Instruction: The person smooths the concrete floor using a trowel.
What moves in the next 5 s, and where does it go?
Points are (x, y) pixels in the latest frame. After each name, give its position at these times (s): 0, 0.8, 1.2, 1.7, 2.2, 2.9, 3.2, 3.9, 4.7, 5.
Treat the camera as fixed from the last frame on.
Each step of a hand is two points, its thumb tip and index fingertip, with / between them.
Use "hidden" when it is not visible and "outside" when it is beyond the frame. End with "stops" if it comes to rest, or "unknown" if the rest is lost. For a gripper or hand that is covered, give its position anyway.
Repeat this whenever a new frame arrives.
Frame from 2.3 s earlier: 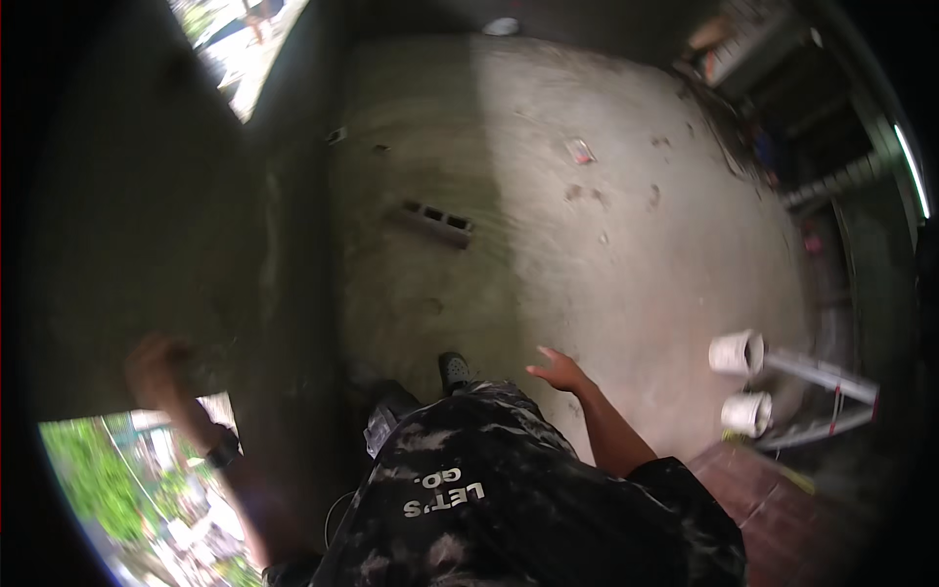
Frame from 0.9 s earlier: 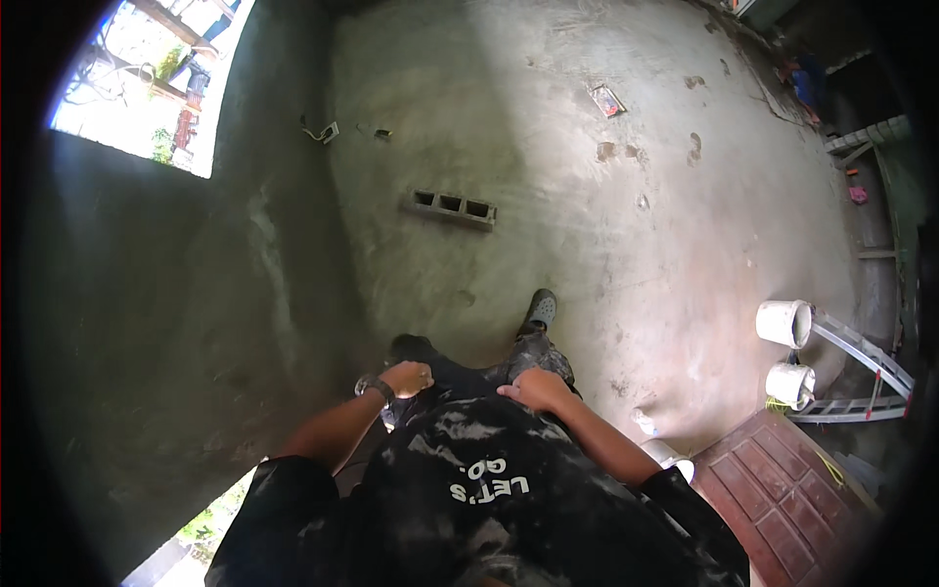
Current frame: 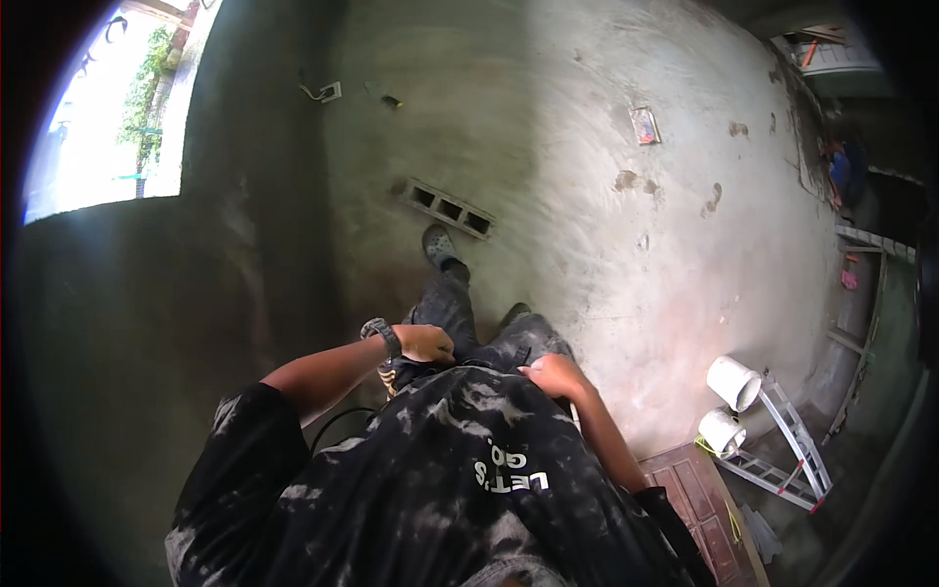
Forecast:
gray hollow concrete block: (448, 210) (448, 210) (461, 223) (467, 245) (467, 269) (469, 233) (469, 233) hidden hidden hidden
left hand: (453, 362)/(446, 361) (404, 215)/(393, 219) (429, 220)/(417, 207) (424, 252)/(418, 242) (431, 293)/(414, 295) (485, 101)/(480, 101) (472, 105)/(467, 105) (448, 82)/(448, 77) (490, 188)/(510, 170) (491, 156)/(493, 142)
right hand: (519, 369)/(537, 380) (512, 190)/(512, 167) (544, 210)/(537, 180) (540, 206)/(536, 180) (534, 205)/(532, 181) (510, 179)/(512, 166) (491, 88)/(500, 75) (492, 88)/(497, 72) (480, 94)/(492, 75) (468, 112)/(475, 99)

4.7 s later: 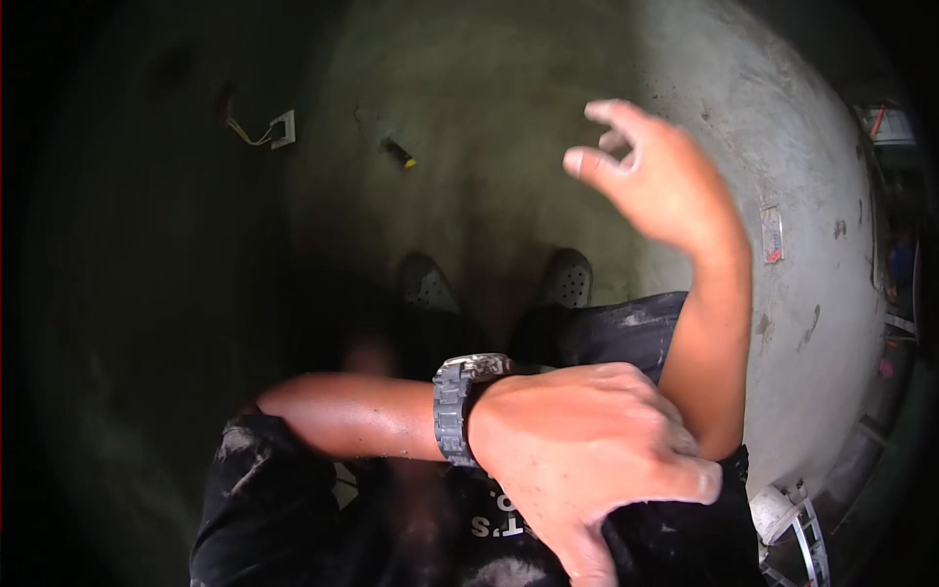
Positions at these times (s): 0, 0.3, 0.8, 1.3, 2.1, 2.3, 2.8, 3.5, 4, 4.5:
left hand: outside/(661, 501) (583, 340)/(591, 301) (543, 365)/(570, 279) (480, 240)/(500, 176) (499, 231)/(516, 167) (501, 233)/(513, 172) (506, 238)/(519, 175) (527, 240)/(533, 183) (536, 238)/(537, 186) (510, 242)/(525, 185)
right hand: (576, 161)/(605, 112) (537, 208)/(556, 171) (533, 229)/(557, 194) (539, 231)/(551, 192) (552, 234)/(551, 188) (556, 235)/(553, 190) (557, 236)/(554, 190) (567, 236)/(551, 183) (575, 231)/(563, 181) (555, 235)/(553, 198)

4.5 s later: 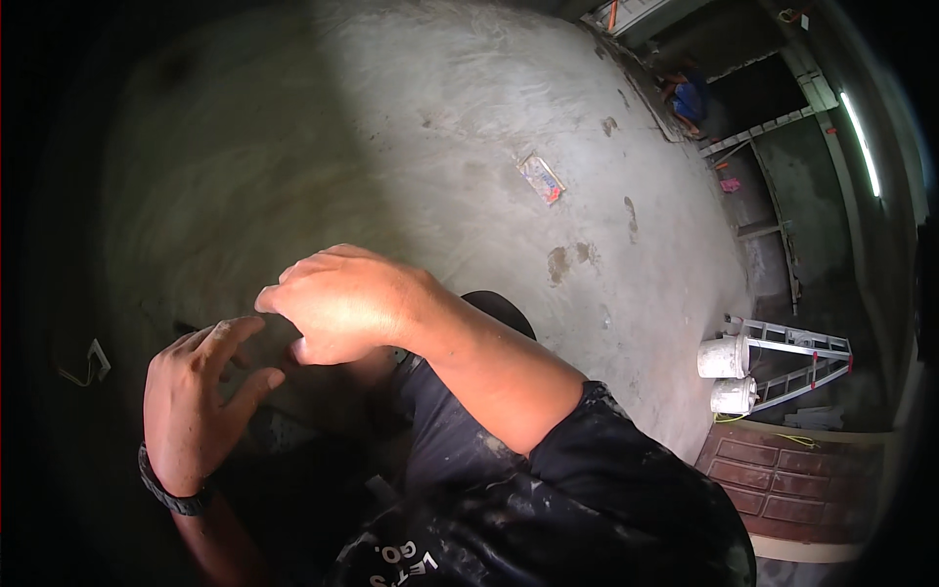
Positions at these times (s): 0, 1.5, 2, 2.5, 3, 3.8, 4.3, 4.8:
left hand: (272, 382)/(252, 327) (281, 384)/(256, 331) (282, 384)/(255, 329) (281, 385)/(258, 331) (299, 379)/(274, 341) (315, 368)/(294, 349) (316, 382)/(299, 352) (304, 393)/(279, 350)
right hand: (306, 346)/(289, 314) (311, 345)/(290, 310) (310, 344)/(290, 311) (311, 344)/(289, 311) (326, 339)/(273, 298) (338, 331)/(289, 287) (333, 330)/(281, 295) (315, 344)/(288, 311)

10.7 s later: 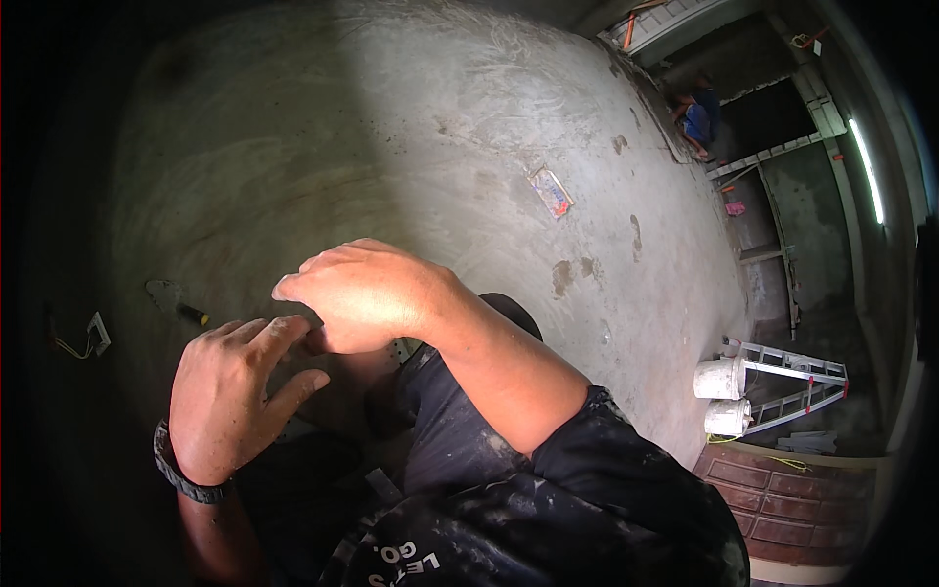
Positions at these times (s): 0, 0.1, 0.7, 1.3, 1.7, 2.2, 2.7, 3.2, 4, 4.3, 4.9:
left hand: (318, 382)/(297, 332) (318, 382)/(297, 333) (317, 385)/(298, 335) (320, 383)/(299, 334) (324, 381)/(302, 334) outside/(309, 513) outside/(352, 556) outside/(339, 553) outside/(430, 538) outside (394, 496)/(379, 498)

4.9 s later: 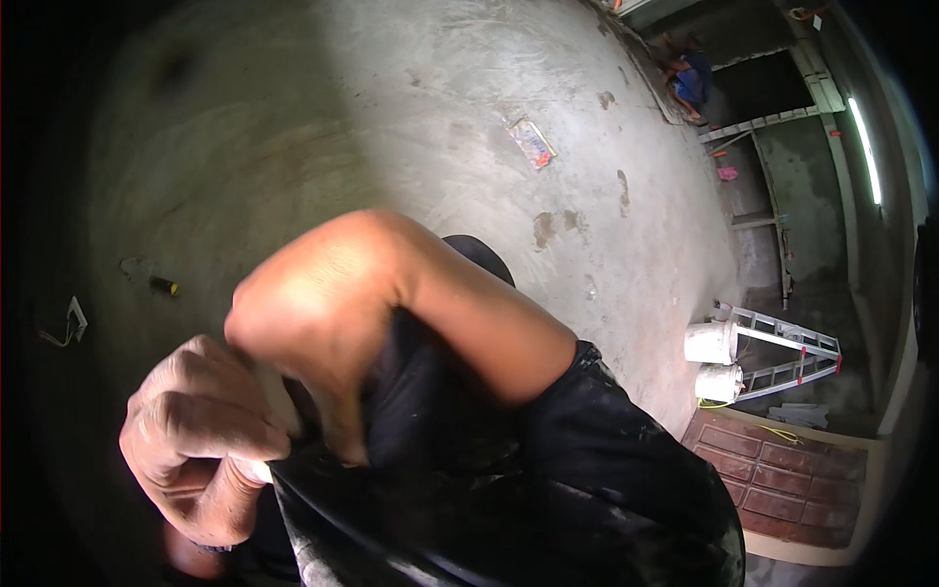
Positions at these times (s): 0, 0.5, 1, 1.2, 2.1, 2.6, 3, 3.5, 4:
left hand: (295, 454)/(276, 455) (200, 322)/(210, 264) (260, 275)/(246, 244) (253, 293)/(239, 254) (285, 328)/(271, 292) (287, 309)/(277, 299) (280, 282)/(262, 269) (155, 210)/(151, 201) (80, 311)/(69, 286)
right hand: (360, 451)/(310, 419) outside/(367, 543) outside outside outside/(347, 582) (353, 568)/(348, 555) (415, 516)/(349, 507) (242, 297)/(231, 252) (167, 292)/(172, 264)

